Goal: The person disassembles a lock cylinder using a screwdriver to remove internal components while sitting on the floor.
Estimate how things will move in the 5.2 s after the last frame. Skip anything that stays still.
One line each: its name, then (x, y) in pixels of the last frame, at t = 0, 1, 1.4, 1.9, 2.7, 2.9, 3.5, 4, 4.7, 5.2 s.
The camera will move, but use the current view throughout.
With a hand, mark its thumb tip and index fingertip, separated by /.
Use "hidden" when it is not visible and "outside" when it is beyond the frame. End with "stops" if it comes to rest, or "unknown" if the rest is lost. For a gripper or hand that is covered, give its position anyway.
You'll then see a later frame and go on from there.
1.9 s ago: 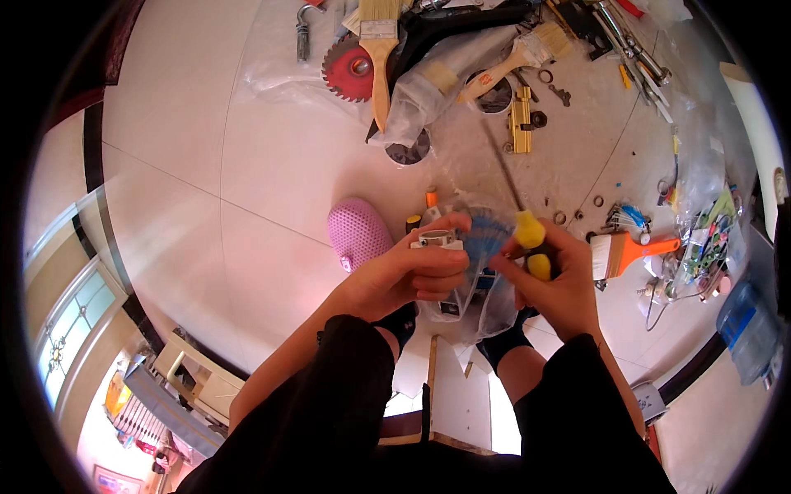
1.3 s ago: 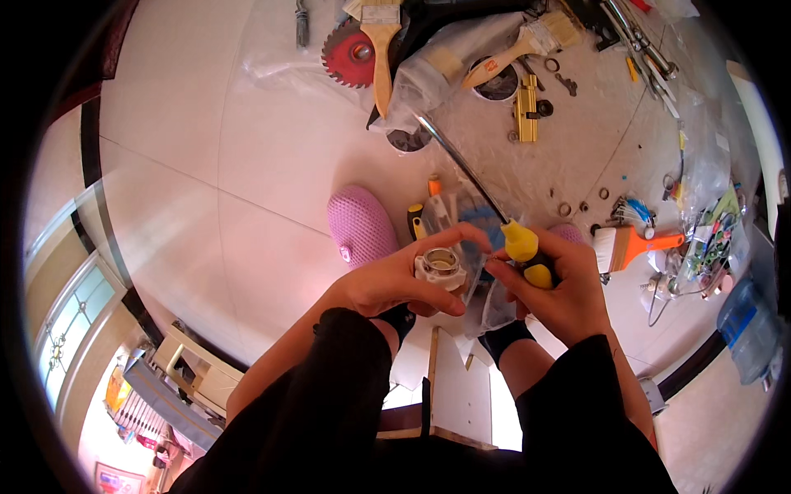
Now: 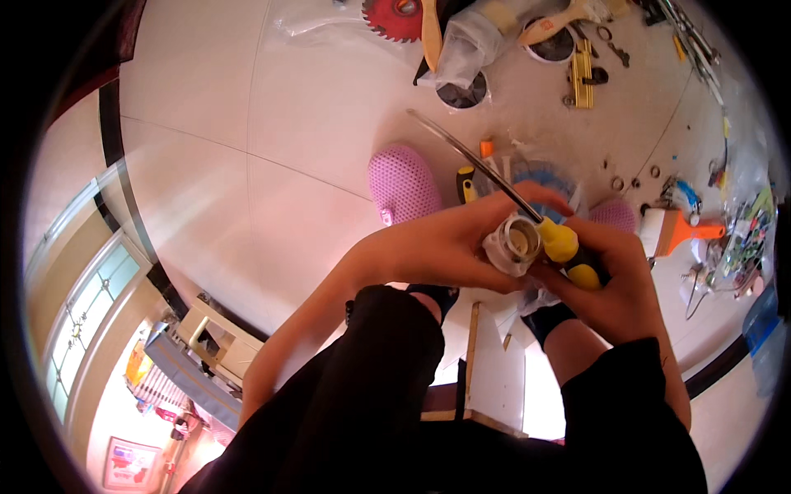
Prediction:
yellow and black screwdriver: (552, 235) (540, 194) (525, 199) (521, 215) (610, 204) (597, 209) (621, 227) (601, 256) (614, 298) (617, 307)
white and chrome lock cylinder: (513, 243) (517, 224) (503, 237) (504, 254) (522, 249) (520, 254) (531, 269) (484, 235) (456, 230) (473, 236)
left hand: (520, 295)/(568, 214) (520, 258)/(559, 177) (509, 273)/(540, 184) (506, 281)/(534, 211) (556, 305)/(579, 200) (543, 308)/(573, 210) (586, 241)/(562, 219) (479, 215)/(533, 189) (467, 210)/(515, 170) (494, 230)/(523, 182)
right hand: (540, 278)/(550, 246) (549, 243)/(548, 190) (535, 245)/(535, 201) (532, 268)/(526, 215) (566, 277)/(569, 221) (559, 278)/(562, 234) (560, 295)/(573, 267) (610, 284)/(586, 260) (612, 321)/(630, 286) (621, 326)/(636, 291)

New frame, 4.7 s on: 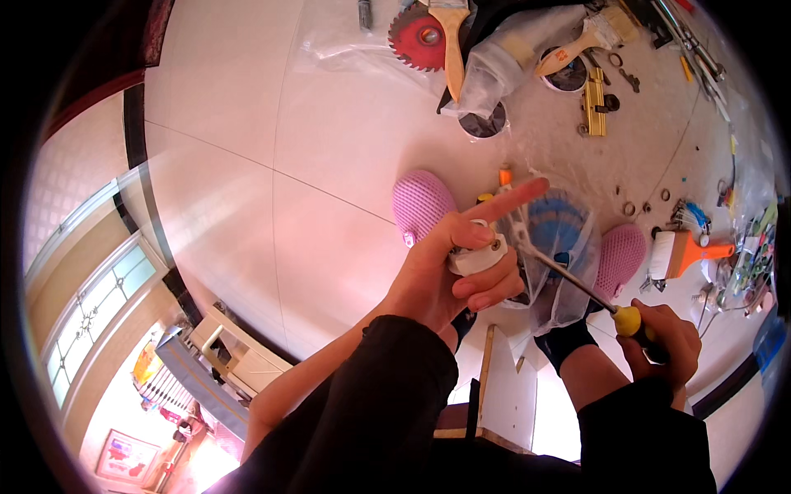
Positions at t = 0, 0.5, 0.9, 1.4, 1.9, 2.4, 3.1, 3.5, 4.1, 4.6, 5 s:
yellow and black screwdriver: (623, 317) (625, 326) (640, 330) (640, 332) (647, 333) (642, 334) (631, 305) (620, 332) (576, 331) (556, 301) (545, 313)
white and chrome lock cylinder: (478, 252) (493, 258) (497, 257) (503, 260) (496, 254) (508, 261) (485, 254) (487, 266) (440, 279) (422, 270) (416, 286)
left hand: (489, 234)/(533, 198) (512, 252)/(540, 208) (524, 252)/(547, 210) (538, 254)/(559, 219) (522, 252)/(536, 244) (536, 254)/(528, 258) (515, 245)/(511, 251) (529, 280)/(512, 272) (487, 296)/(472, 289) (460, 279)/(445, 279) (457, 297)/(443, 289)
right hand: (621, 340)/(638, 306) (630, 345)/(643, 310) (637, 347)/(655, 312) (639, 347)/(654, 314) (643, 346)/(659, 318) (643, 349)/(657, 318) (645, 326)/(658, 294) (634, 351)/(632, 331) (630, 360)/(614, 323) (618, 337)/(624, 298) (615, 329)/(611, 326)

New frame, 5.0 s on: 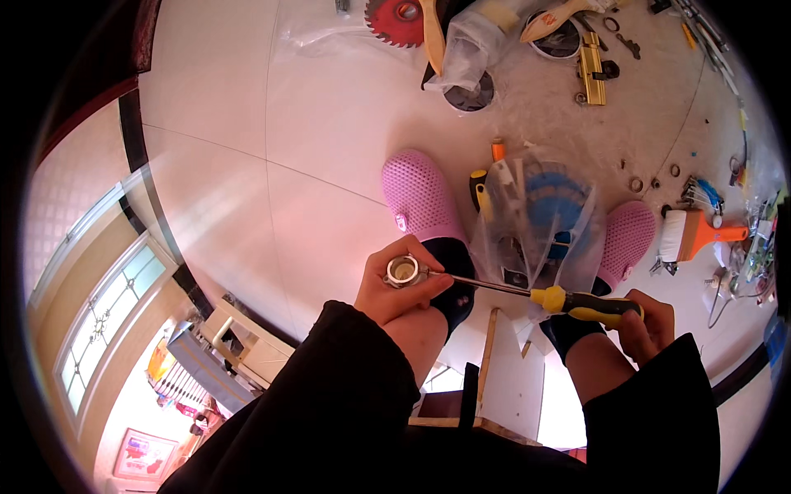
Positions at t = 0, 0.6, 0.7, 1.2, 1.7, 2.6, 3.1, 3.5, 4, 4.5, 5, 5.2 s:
yellow and black screwdriver: (545, 298) (536, 297) (542, 298) (544, 316) (551, 316) (547, 312) (574, 285) hidden hidden outside outside outside
white and chrome lock cylinder: (403, 272) (400, 268) (405, 263) (387, 272) (414, 271) (404, 275) (395, 253) hidden hidden outside outside outside
left hand: (448, 282)/(432, 274) (439, 276)/(421, 277) (440, 268)/(425, 276) (430, 250)/(420, 275) (450, 270)/(435, 281) (444, 272)/(427, 281) (458, 261)/(431, 266) unknown
right hand: (621, 316)/(617, 311) (577, 325)/(573, 297) (585, 322)/(574, 303) (569, 347)/(579, 309) (569, 323)/(572, 308) (582, 311)/(589, 318) (614, 333)/(627, 281) unknown

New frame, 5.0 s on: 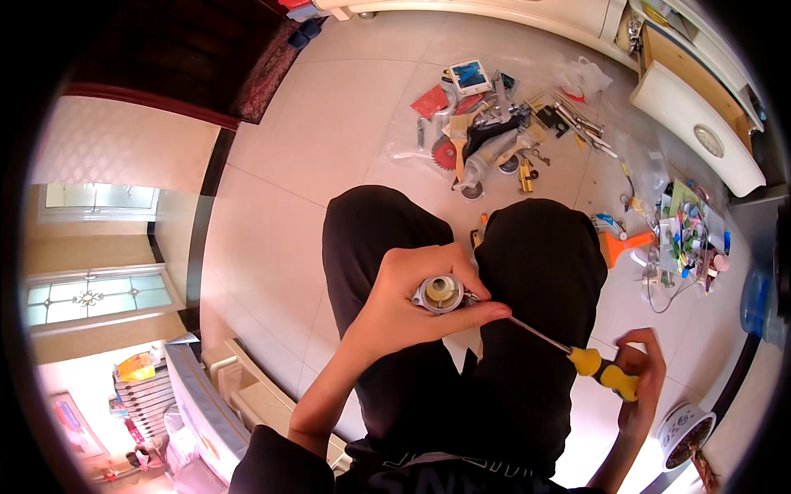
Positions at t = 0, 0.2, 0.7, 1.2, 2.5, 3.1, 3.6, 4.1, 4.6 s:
yellow and black screwdriver: (581, 358) (580, 357) (569, 351) (563, 331) (568, 326) (570, 332) (568, 330) (564, 316) (577, 322)
white and chrome lock cylinder: (440, 293) (432, 292) (418, 294) (414, 281) (418, 275) (420, 276) (420, 286) (415, 279) (409, 251)
left hand: (498, 315)/(477, 302) (492, 311)/(470, 299) (482, 324)/(465, 303) (474, 300)/(447, 282) (475, 290)/(449, 280) (473, 288)/(447, 280) (476, 311)/(451, 289) (475, 296)/(460, 286) (451, 253)/(422, 262)
right hand: (647, 374)/(633, 356) (623, 401)/(648, 362) (652, 347)/(618, 360) (632, 372)/(639, 351) (641, 368)/(642, 343) (625, 369)/(640, 339) (631, 351)/(632, 339) (637, 316)/(623, 322) (595, 349)/(615, 324)

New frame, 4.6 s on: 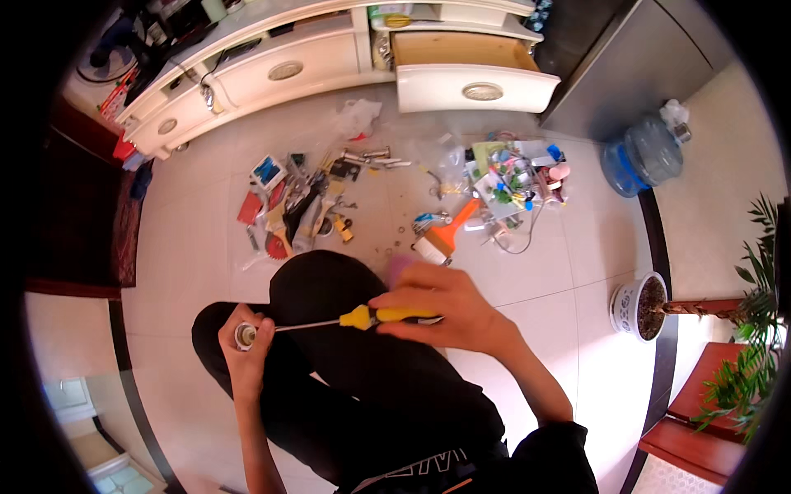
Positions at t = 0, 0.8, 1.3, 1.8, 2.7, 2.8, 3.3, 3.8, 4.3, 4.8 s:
yellow and black screwdriver: (355, 319) (360, 341) (364, 354) (368, 320) (373, 337) (375, 343) (374, 335) (349, 312) (363, 331) (378, 350)
white and chrome lock cylinder: (246, 335) (248, 337) (247, 342) (265, 326) (265, 331) (263, 335) (262, 334) (263, 316) (254, 332) (253, 332)
left hand: (270, 323)/(259, 338) (261, 313)/(266, 335) (261, 318)/(271, 338) (250, 291)/(288, 316) (251, 301)/(287, 324) (251, 304)/(286, 327) (245, 301)/(284, 319) (251, 285)/(276, 312) (239, 299)/(265, 327) (275, 320)/(267, 337)
right hand: (395, 327)/(380, 303) (388, 359)/(382, 338) (388, 359)/(392, 366) (405, 322)/(364, 314) (386, 338)/(376, 330) (388, 340)/(378, 339) (392, 336)/(381, 332) (392, 312)/(348, 313) (374, 332)/(369, 327) (389, 339)/(375, 350)

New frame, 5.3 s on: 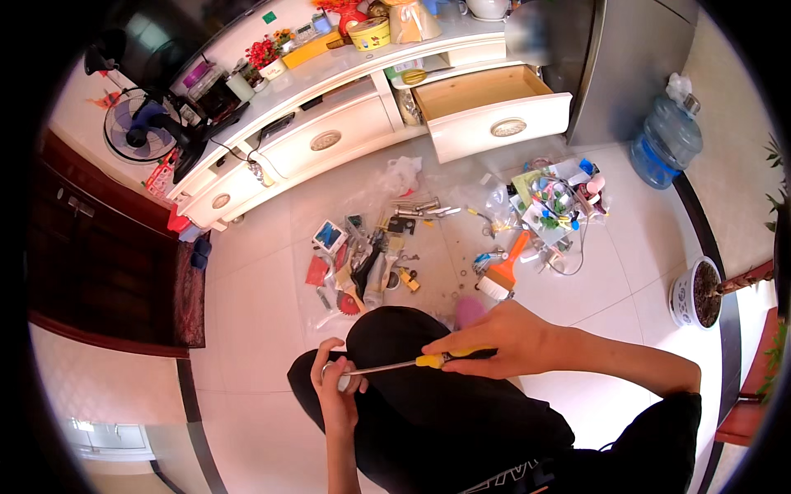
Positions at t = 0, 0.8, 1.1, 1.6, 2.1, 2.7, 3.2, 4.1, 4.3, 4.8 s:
yellow and black screwdriver: (429, 361) (439, 357) (440, 358) (447, 354) (448, 351) (422, 339) (458, 360) (449, 332) (465, 351) (485, 384)
white and chrome lock cylinder: (339, 375) (344, 360) (343, 361) (345, 358) (347, 357) (347, 359) (347, 368) (341, 360) (351, 361) (355, 385)
left hand: (341, 358)/(344, 344) (326, 329)/(343, 353) (323, 330)/(346, 352) (335, 332)/(354, 349) (339, 331)/(358, 347) (340, 329)/(366, 350) (370, 346)/(363, 369) (358, 334)/(358, 361) (371, 338)/(362, 364) (385, 372)/(368, 387)
right hand: (456, 370)/(431, 353) (465, 364)/(441, 345) (467, 366)/(441, 347) (466, 365)/(443, 344) (467, 359)/(442, 340) (463, 327)/(421, 334) (472, 355)/(472, 360) (475, 331)/(455, 321) (482, 363)/(473, 345) (492, 381)/(492, 393)

